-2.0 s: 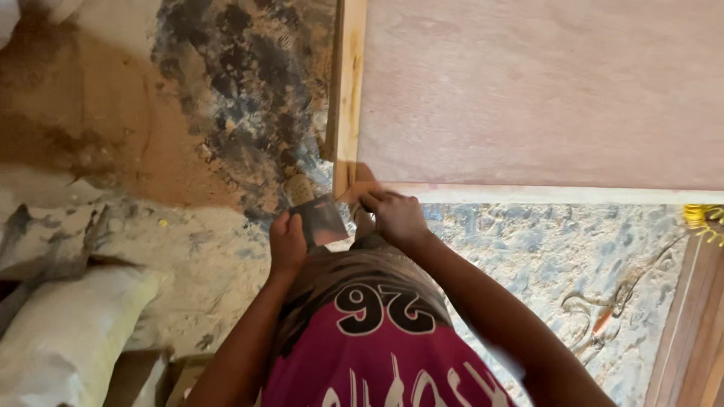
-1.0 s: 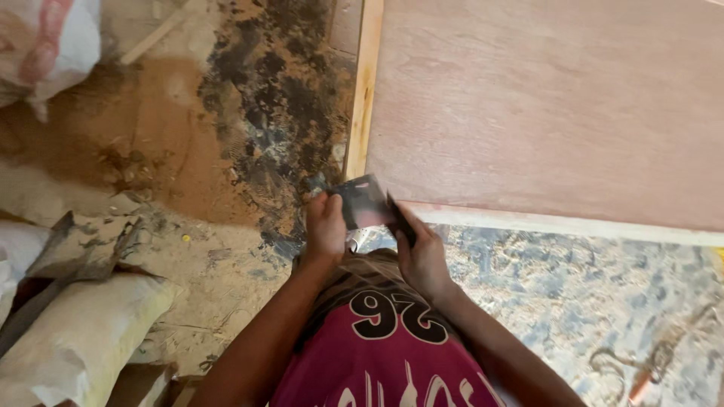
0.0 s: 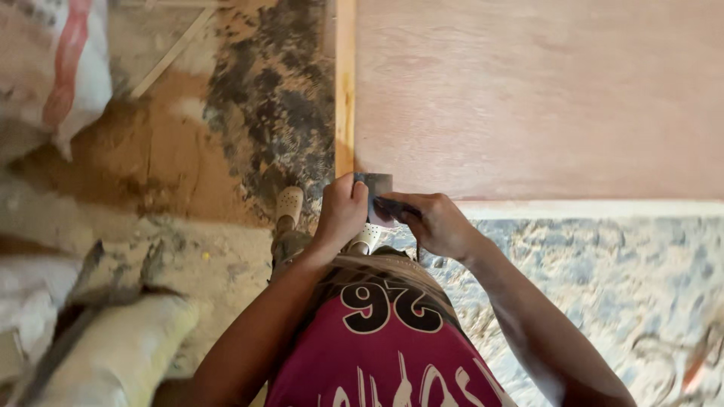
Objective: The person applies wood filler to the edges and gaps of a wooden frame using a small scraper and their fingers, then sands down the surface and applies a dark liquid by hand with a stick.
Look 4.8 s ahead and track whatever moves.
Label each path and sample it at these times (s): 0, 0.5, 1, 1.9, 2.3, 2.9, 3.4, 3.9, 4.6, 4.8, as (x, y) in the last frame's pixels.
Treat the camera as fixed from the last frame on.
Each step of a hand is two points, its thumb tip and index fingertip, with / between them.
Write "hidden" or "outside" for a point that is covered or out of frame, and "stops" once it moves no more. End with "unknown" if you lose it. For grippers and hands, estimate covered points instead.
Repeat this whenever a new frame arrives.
grey metal scraper blade: (377, 194) (326, 141) (319, 178) (306, 155) (290, 200) (271, 280) (284, 274) stops
black metal scraper blade: (396, 208) (383, 184) (319, 223) (362, 240) (368, 216) (334, 233) (350, 224) (357, 228) (351, 223) (356, 232)
left hand: (361, 182)/(360, 192) (303, 121)/(309, 133) (304, 164)/(307, 171) (283, 140)/(281, 152) (270, 190)/(278, 193) (251, 293)/(261, 296) (265, 280)/(273, 280) (268, 280)/(276, 280) (269, 288)/(279, 289) (269, 283)/(279, 281)
right hand: (399, 217)/(381, 198) (381, 190)/(382, 164) (321, 225)/(327, 196) (360, 248)/(360, 230) (369, 219)/(361, 208) (341, 227)/(321, 227) (355, 217)/(336, 218) (370, 221)/(346, 225) (359, 217)/(341, 217) (366, 223)/(340, 228)

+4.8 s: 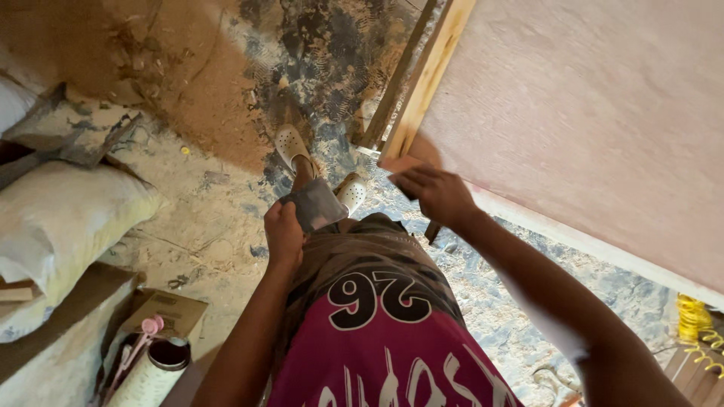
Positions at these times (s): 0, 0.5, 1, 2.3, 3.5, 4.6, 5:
grey metal scraper blade: (315, 206) (372, 182) (407, 181) (334, 151) (412, 128) (471, 129) (470, 111)
black metal scraper blade: (404, 188) (437, 180) (467, 191) (432, 161) (440, 159) (485, 149) (382, 209)
left hand: (291, 204)/(302, 206) (350, 174)/(356, 184) (387, 165)/(384, 174) (313, 142)/(319, 154) (392, 106)/(395, 113) (491, 105)/(477, 116) (488, 84)/(481, 92)
right hand: (418, 183)/(389, 177) (437, 187)/(430, 175) (471, 201)/(464, 174) (453, 164)/(424, 154) (439, 170)/(443, 144) (480, 173)/(484, 134) (372, 208)/(395, 208)

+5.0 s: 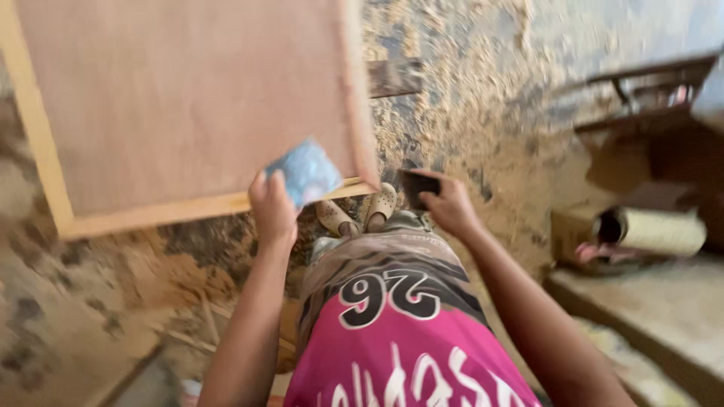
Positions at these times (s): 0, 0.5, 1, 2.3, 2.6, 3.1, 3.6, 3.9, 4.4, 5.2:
grey metal scraper blade: (305, 173) (319, 210) (276, 215) (266, 214) (262, 215) (260, 217) (268, 209) (282, 196) (280, 210) (248, 173)
black metal scraper blade: (419, 188) (398, 222) (367, 195) (324, 213) (321, 211) (316, 200) (318, 213) (273, 209) (331, 192) (317, 230)
left hand: (278, 174)/(287, 175) (297, 203)/(302, 209) (254, 207)/(262, 210) (243, 214)/(250, 217) (240, 212)/(250, 215) (239, 212)/(246, 220) (241, 207)/(245, 219) (260, 192)/(268, 198) (263, 193)/(274, 197) (227, 166)/(230, 171)
right hand: (423, 198)/(412, 175) (400, 228)/(398, 208) (370, 196)/(358, 188) (336, 218)/(320, 201) (331, 214)/(314, 196) (325, 210)/(317, 191) (327, 215)/(311, 197) (278, 221)/(266, 195) (331, 180)/(333, 176) (314, 224)/(327, 211)

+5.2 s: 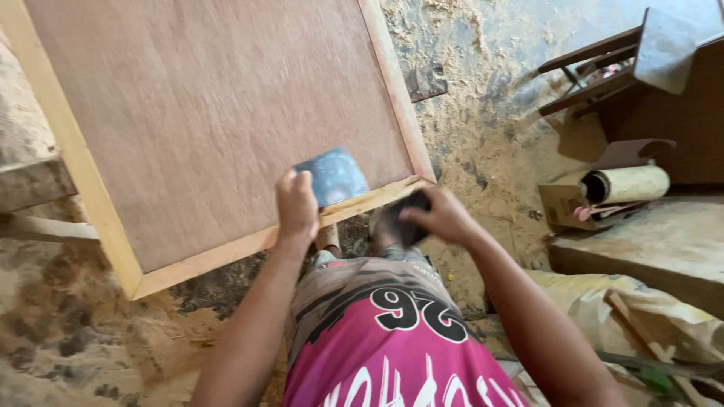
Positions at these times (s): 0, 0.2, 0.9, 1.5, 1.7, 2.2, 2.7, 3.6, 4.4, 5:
grey metal scraper blade: (331, 177) (312, 189) (313, 229) (308, 258) (281, 275) outside (28, 403) outside outside outside
black metal scraper blade: (408, 217) (434, 174) (403, 185) (332, 225) (298, 265) hidden hidden outside outside outside
left hand: (311, 175)/(314, 179) (287, 187)/(294, 195) (293, 231)/(302, 227) (289, 274)/(295, 269) (263, 298)/(266, 295) outside outside outside outside outside
right hand: (407, 212)/(411, 198) (433, 177)/(433, 170) (410, 190)/(399, 182) (344, 233)/(327, 223) (321, 276)/(291, 267) (175, 272)/(171, 275) (177, 281)/(187, 275) outside outside outside

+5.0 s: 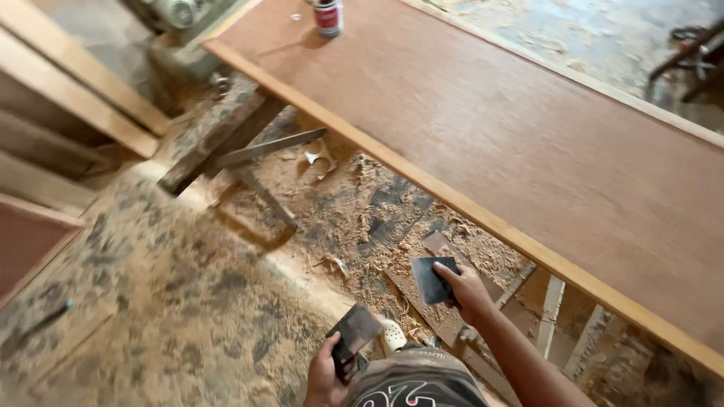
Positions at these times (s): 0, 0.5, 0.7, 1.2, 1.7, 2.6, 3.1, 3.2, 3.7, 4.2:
grey metal scraper blade: (354, 332) (312, 200) (301, 154) (323, 96) (302, 57) (334, 18) (346, 4) outside (366, 8) (367, 28)
black metal scraper blade: (434, 279) (406, 200) (406, 173) (371, 88) (378, 85) (374, 72) stops
open red and white filler can: (328, 17) (328, 17) (328, 17) (328, 17) (328, 17) (328, 17) (339, 17) (339, 11) (343, 15) (340, 34)
left hand: (335, 333)/(342, 341) (295, 200)/(299, 207) (288, 154)/(290, 162) (316, 92)/(318, 99) (295, 56)/(299, 63) (326, 19)/(333, 27) (337, 7)/(343, 15) (342, 3)/(351, 8) (354, 8)/(359, 18) (354, 26)/(358, 34)
right hand: (438, 265)/(439, 274) (418, 192)/(415, 200) (417, 168)/(413, 170) (374, 80)/(373, 87) (384, 81)/(384, 86) (319, 18)/(336, 5) outside outside (336, 5)/outside (348, 29)/(351, 27)

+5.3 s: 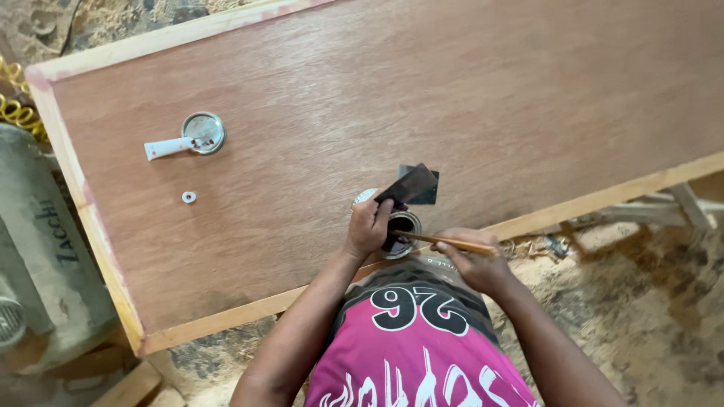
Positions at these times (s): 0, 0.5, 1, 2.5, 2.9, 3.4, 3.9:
grey metal scraper blade: (405, 188) (408, 193) (434, 201) (356, 211) (362, 218) (359, 237) (345, 233)
open red and white filler can: (390, 230) (410, 238) (410, 238) (365, 253) stops
wooden stirring stick: (442, 241) (461, 272) (486, 259) (486, 256) (480, 260) (474, 277) (433, 333)
left hand: (390, 201)/(399, 200) (390, 205)/(400, 203) (416, 222)/(414, 213) (333, 213)/(346, 205) (333, 220)/(348, 209) (329, 229)/(347, 217) (314, 229)/(338, 211)
right hand: (439, 245)/(434, 242) (436, 272)/(431, 261) (473, 244)/(458, 243) (566, 225)/(542, 224) (567, 214)/(542, 208) (570, 235)/(551, 232) (561, 272)/(551, 251)

